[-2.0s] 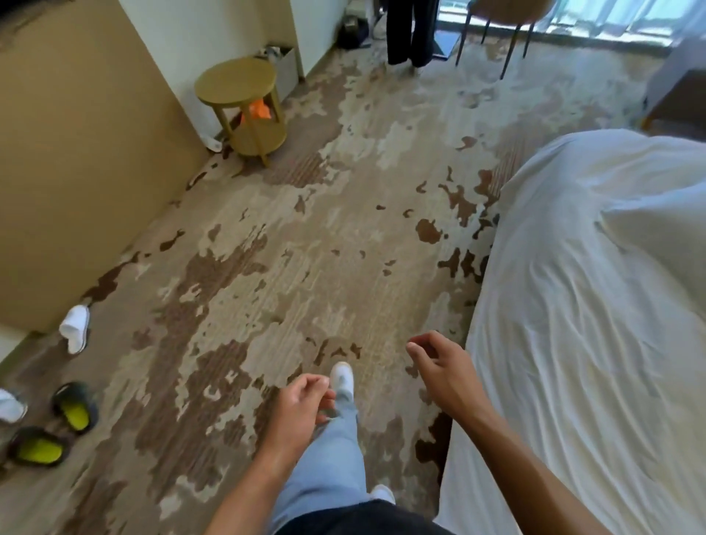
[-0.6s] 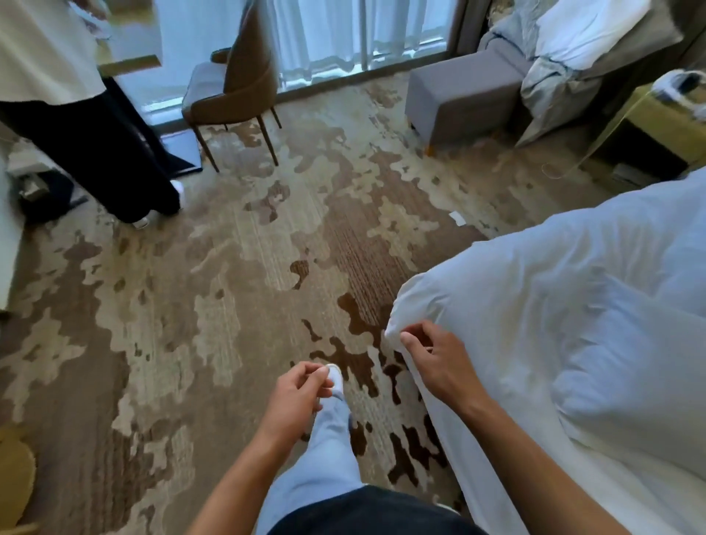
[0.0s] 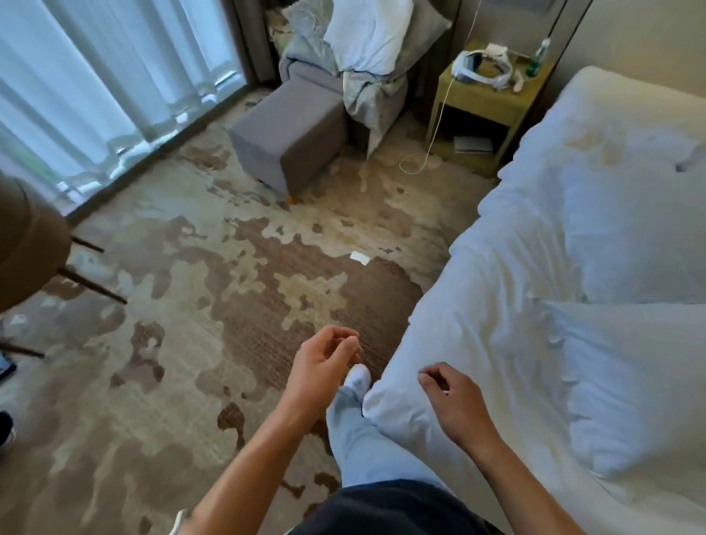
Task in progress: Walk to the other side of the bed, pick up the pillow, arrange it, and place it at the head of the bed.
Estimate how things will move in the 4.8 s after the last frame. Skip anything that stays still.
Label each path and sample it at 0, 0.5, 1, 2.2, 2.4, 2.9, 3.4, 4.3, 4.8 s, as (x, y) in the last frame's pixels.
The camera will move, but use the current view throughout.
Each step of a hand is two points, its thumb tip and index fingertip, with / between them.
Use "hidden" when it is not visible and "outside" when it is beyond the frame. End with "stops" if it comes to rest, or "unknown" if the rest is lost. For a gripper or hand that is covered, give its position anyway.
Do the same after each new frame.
large white pillow: (638, 234) (638, 234) (638, 234) (638, 234) (680, 233) (687, 223) outside (681, 45) (682, 48)
left hand: (351, 341)/(358, 341) (358, 184)/(363, 188) (509, 104)/(510, 110) (700, 168)/(681, 171) (685, 181)/(662, 181) (679, 168)/(674, 171) outside outside outside
right hand: (420, 376)/(416, 380) (422, 165)/(418, 169) (524, 160)/(518, 161) (668, 180)/(701, 203) (664, 187)/(696, 209) (656, 180)/(697, 197) outside outside outside

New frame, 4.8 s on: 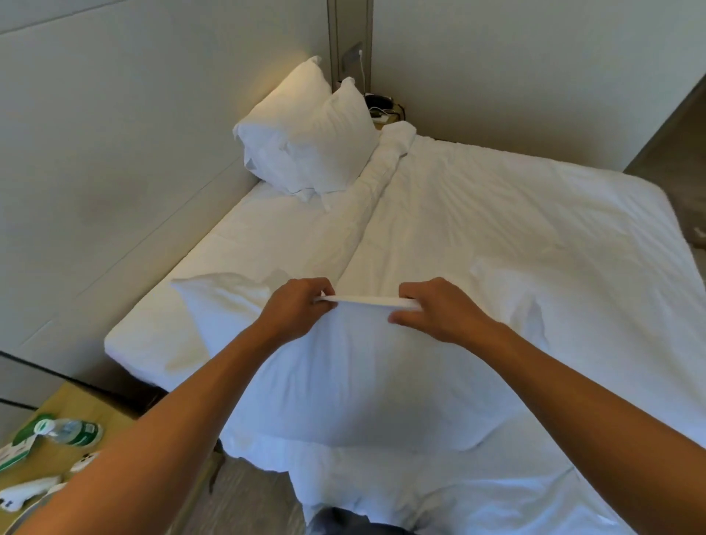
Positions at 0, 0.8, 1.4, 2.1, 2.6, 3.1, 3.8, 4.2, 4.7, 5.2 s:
large white pillow: (364, 370) (372, 365) (371, 363) (353, 363) (347, 360) (353, 355) (353, 311) (281, 218) (241, 273) (238, 271)
left hand: (334, 303)/(331, 305) (340, 291)/(336, 299) (343, 285)/(335, 296) (306, 280)/(302, 287) (305, 279)/(301, 287) (309, 274)/(302, 283) (278, 211)/(281, 219) (170, 151)/(173, 170) (152, 237)/(158, 248) (167, 232)/(161, 235)
right hand: (392, 315)/(415, 313) (522, 305)/(525, 314) (422, 308)/(435, 281) (414, 292)/(421, 303) (415, 287)/(423, 300) (432, 290)/(438, 297) (423, 215)/(424, 229) (354, 130)/(355, 144) (289, 211)/(292, 224) (286, 203)/(288, 212)

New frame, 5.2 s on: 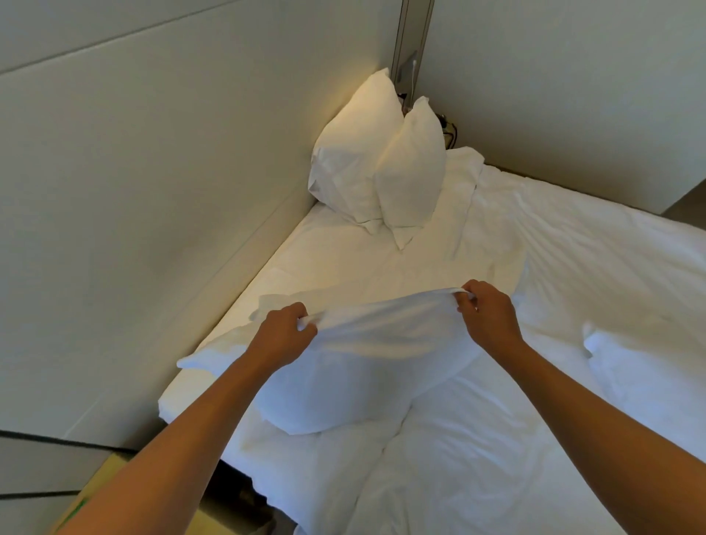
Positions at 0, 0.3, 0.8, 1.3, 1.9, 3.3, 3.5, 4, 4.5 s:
large white pillow: (364, 353) (372, 339) (373, 330) (372, 311) (309, 261) (272, 241) (261, 245) (265, 242) (252, 228)
left hand: (313, 322)/(304, 325) (304, 307)/(297, 324) (296, 289)/(295, 305) (282, 264)/(285, 276) (198, 210)/(203, 229) (190, 200)/(199, 215) (188, 216)/(197, 227) (259, 253)/(252, 228) (261, 262)/(253, 230)
right hand: (463, 293)/(464, 304) (449, 276)/(449, 284) (444, 272)/(447, 274) (446, 234)/(445, 235) (372, 141)/(371, 143) (319, 140)/(317, 145) (302, 165)/(302, 159) (299, 261)/(335, 259) (279, 230)/(306, 234)

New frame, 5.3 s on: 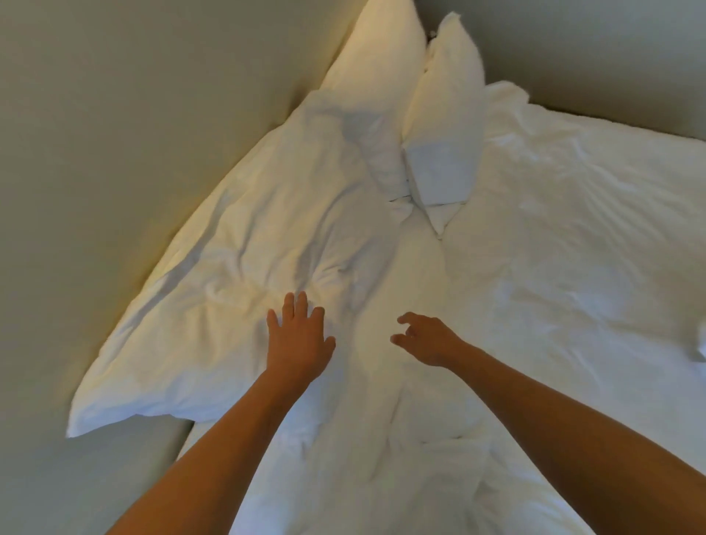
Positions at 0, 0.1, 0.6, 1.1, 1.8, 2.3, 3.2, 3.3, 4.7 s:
smaller white pillow: (702, 340) (702, 340) (702, 340) (702, 340) outside outside outside outside (476, 438)
left hand: (334, 333)/(320, 307) (385, 352)/(371, 323) outside outside outside outside outside outside (548, 522)/(534, 515)
right hand: (391, 337)/(400, 323) (445, 363)/(452, 351) outside outside outside outside outside outside (635, 452)/(643, 464)

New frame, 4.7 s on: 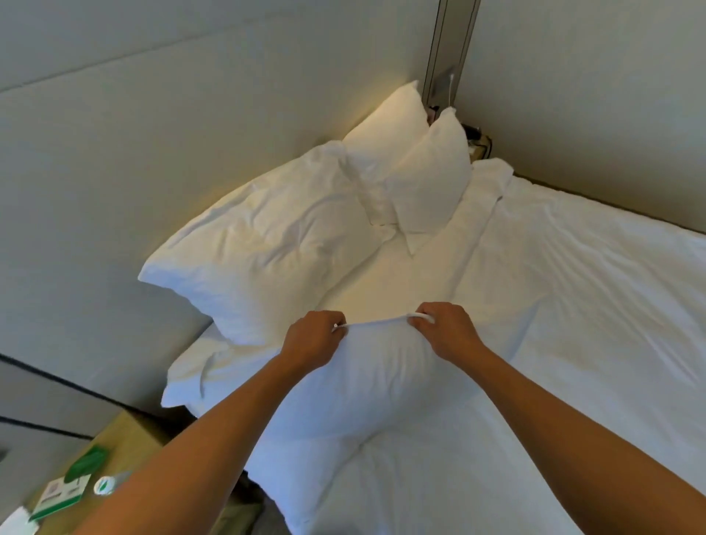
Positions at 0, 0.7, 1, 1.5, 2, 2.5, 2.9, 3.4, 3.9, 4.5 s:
smaller white pillow: (375, 370) (339, 347) (345, 349) (367, 358) (344, 296) (356, 276) (349, 263) (360, 269) (340, 262) (324, 258)
left hand: (344, 326)/(343, 330) (302, 311)/(292, 322) (300, 310)/(295, 322) (298, 325)/(293, 339) (274, 268)/(272, 283) (308, 263)/(306, 277) (300, 251)/(302, 262) (319, 266)/(321, 273) (314, 263)/(304, 244) (302, 286)/(297, 259)
right hand: (411, 317)/(419, 329) (409, 303)/(414, 310) (403, 298)/(411, 305) (423, 313)/(427, 320) (402, 220)/(402, 221) (398, 206)/(400, 209) (379, 194)/(381, 200) (399, 206)/(405, 209) (361, 277)/(381, 264) (324, 268)/(356, 253)

